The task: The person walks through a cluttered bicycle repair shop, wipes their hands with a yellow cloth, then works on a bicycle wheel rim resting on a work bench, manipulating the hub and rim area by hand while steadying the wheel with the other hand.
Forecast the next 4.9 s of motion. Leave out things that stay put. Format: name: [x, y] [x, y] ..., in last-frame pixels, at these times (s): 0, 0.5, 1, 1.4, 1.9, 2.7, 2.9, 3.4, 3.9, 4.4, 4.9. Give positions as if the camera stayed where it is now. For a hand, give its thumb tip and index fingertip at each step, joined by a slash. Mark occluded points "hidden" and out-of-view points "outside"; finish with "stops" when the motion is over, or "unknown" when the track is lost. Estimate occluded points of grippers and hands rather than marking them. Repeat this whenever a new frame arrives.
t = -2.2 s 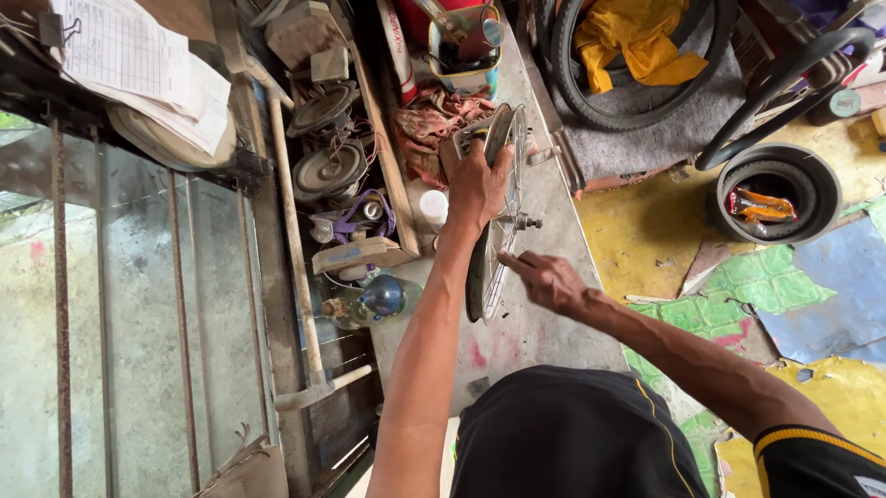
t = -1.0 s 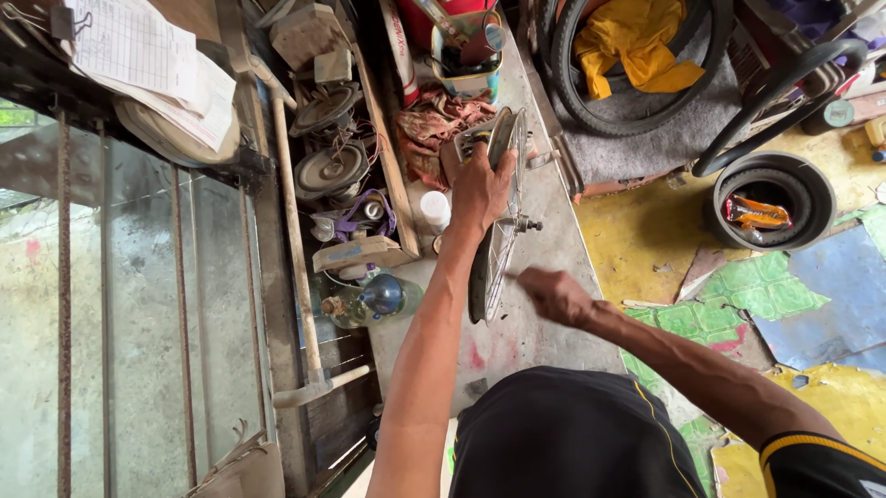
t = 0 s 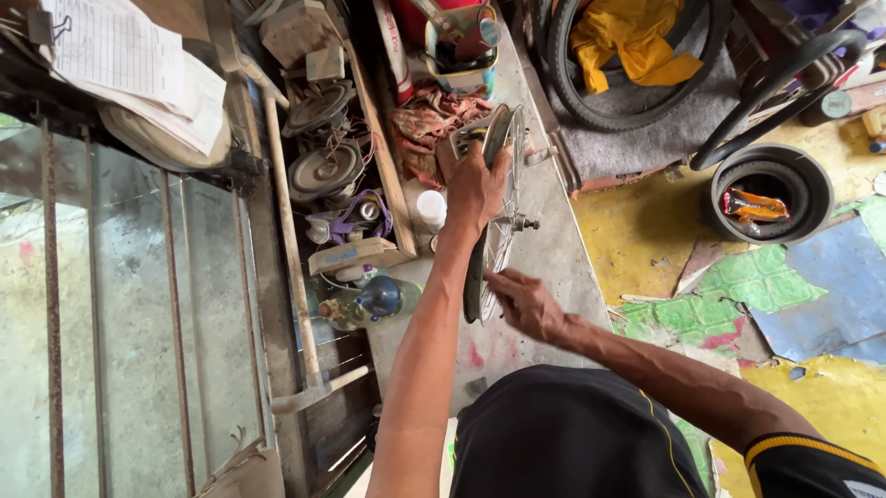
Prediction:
small thin scrubbing tool: [492, 279] [500, 273] hidden hidden hidden hidden hidden hidden hidden hidden [508, 247]
right hand: [503, 287]/[487, 265] [508, 273]/[498, 270] [506, 272]/[490, 263] [512, 275]/[493, 259] [510, 274]/[490, 254] [500, 277]/[481, 258] [498, 279]/[481, 261] [508, 279]/[490, 263] [505, 278]/[490, 257] [510, 267]/[496, 240] [528, 258]/[508, 238]

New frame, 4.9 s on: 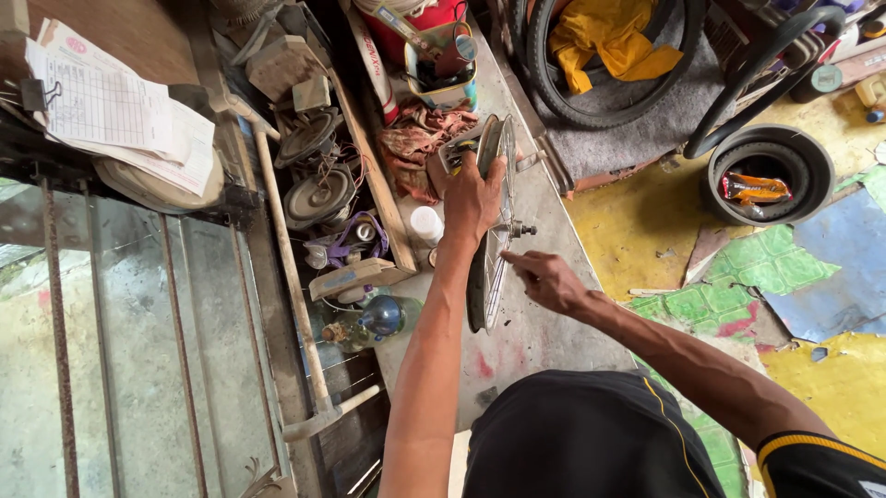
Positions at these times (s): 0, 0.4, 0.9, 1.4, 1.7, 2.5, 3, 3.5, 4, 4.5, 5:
small thin scrubbing tool: [504, 257] [503, 219] [505, 228] [512, 204] [509, 193] [500, 215] [494, 229] stops
right hand: [526, 266]/[503, 248] [505, 220]/[495, 209] [511, 230]/[497, 215] [517, 209]/[497, 210] [520, 205]/[494, 201] [496, 243]/[488, 222] [501, 244]/[492, 219] [498, 247]/[491, 221] stops

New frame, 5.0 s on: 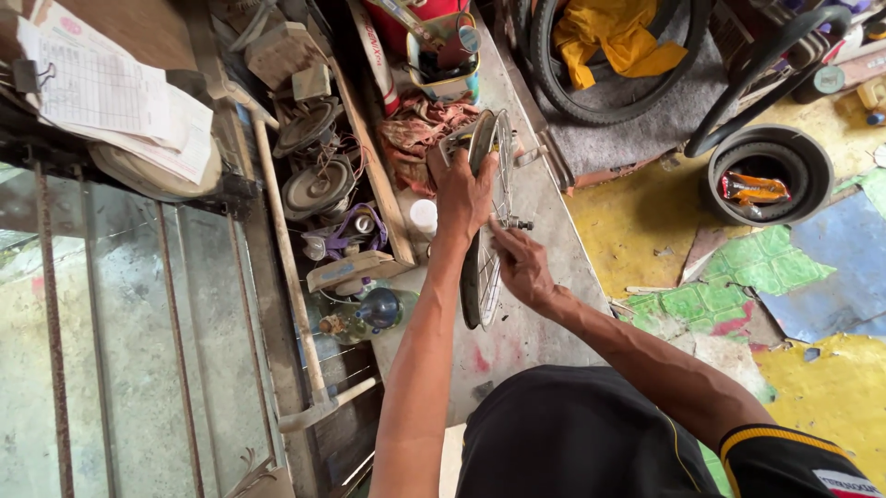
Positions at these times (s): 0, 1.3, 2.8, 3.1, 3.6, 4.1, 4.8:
small spoked bicycle wheel rim: [489, 220] [489, 221] [490, 236] [490, 245] [476, 259] [496, 226] [499, 228]
small thin scrubbing tool: [493, 225] [505, 223] [500, 180] [502, 220] [486, 238] [500, 228] [508, 230]
left hand: [493, 153]/[470, 156] [494, 156]/[470, 157] [492, 194]/[478, 183] [494, 218]/[469, 215] [481, 204]/[451, 184] [502, 188]/[472, 171] [508, 169]/[482, 159]
right hand: [499, 245]/[491, 221] [514, 230]/[503, 214] [507, 187]/[496, 175] [513, 222]/[504, 213] [494, 241]/[485, 234] [501, 232]/[491, 229] [510, 233]/[500, 226]

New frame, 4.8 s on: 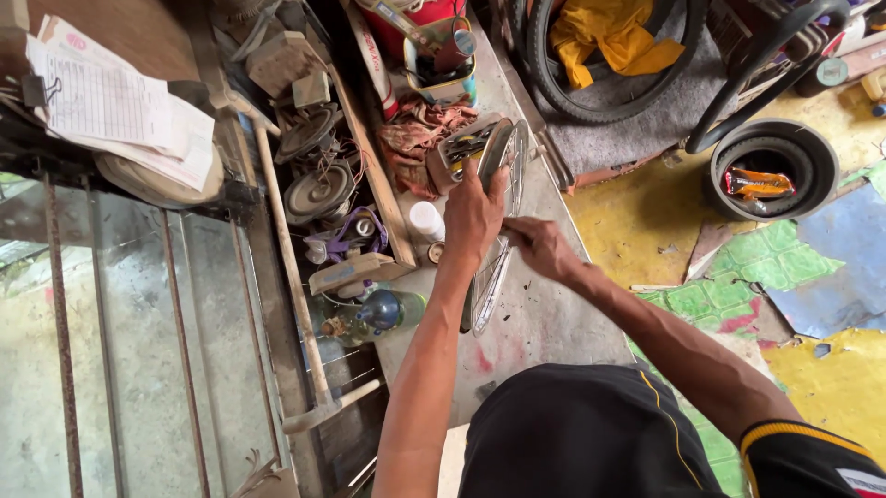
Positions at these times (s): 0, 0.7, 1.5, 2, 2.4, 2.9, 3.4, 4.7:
left hand: [505, 169]/[479, 160] [494, 145]/[464, 143] [500, 145]/[476, 153] [501, 147]/[477, 149] [503, 151]/[478, 150] [503, 147]/[478, 146] [493, 146]/[468, 144] [505, 147]/[479, 147]

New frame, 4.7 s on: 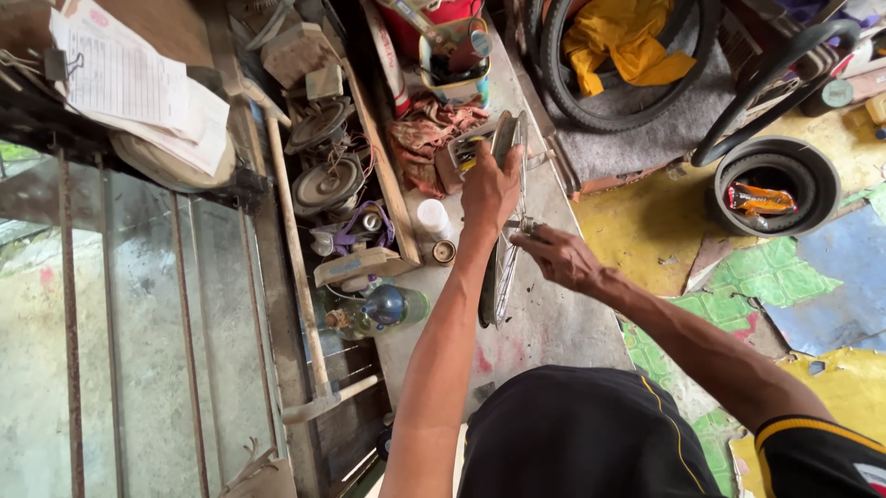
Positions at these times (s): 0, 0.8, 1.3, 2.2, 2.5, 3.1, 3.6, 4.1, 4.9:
small thin scrubbing tool: [515, 238] [496, 269] [506, 264] [521, 255] [515, 262] [519, 254] [512, 261] [499, 287] [511, 261]
left hand: [517, 148]/[490, 147] [514, 161]/[485, 159] [520, 183]/[493, 177] [522, 181]/[496, 179] [524, 177]/[495, 174] [524, 175]/[497, 175] [523, 172]/[496, 171] [522, 170]/[494, 169] [518, 171]/[488, 166]
right hand: [530, 243]/[510, 234] [512, 283]/[498, 263] [518, 285]/[503, 275] [532, 268]/[512, 251] [531, 275]/[512, 255] [532, 269]/[513, 255] [530, 270]/[510, 252] [511, 291]/[498, 286] [521, 273]/[506, 261]

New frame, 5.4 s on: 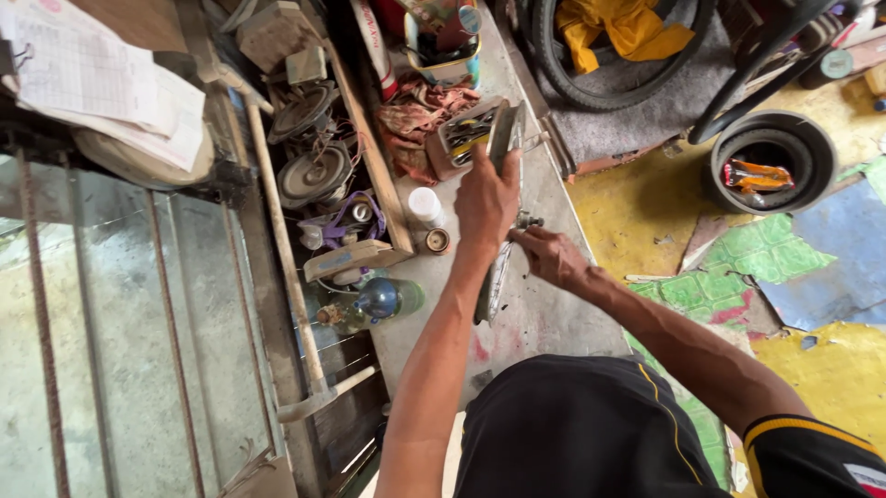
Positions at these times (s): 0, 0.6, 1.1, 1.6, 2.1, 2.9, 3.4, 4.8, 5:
small thin scrubbing tool: [514, 237] [512, 241] [510, 245] [511, 239] [507, 244] [499, 254] [511, 228] [499, 257] hidden
right hand: [523, 247]/[505, 232] [519, 259]/[498, 245] [529, 260]/[505, 238] [529, 250]/[506, 232] [530, 238]/[508, 226] [516, 261]/[499, 260] [529, 238]/[506, 224] [512, 264]/[501, 260] [512, 263]/[491, 249]

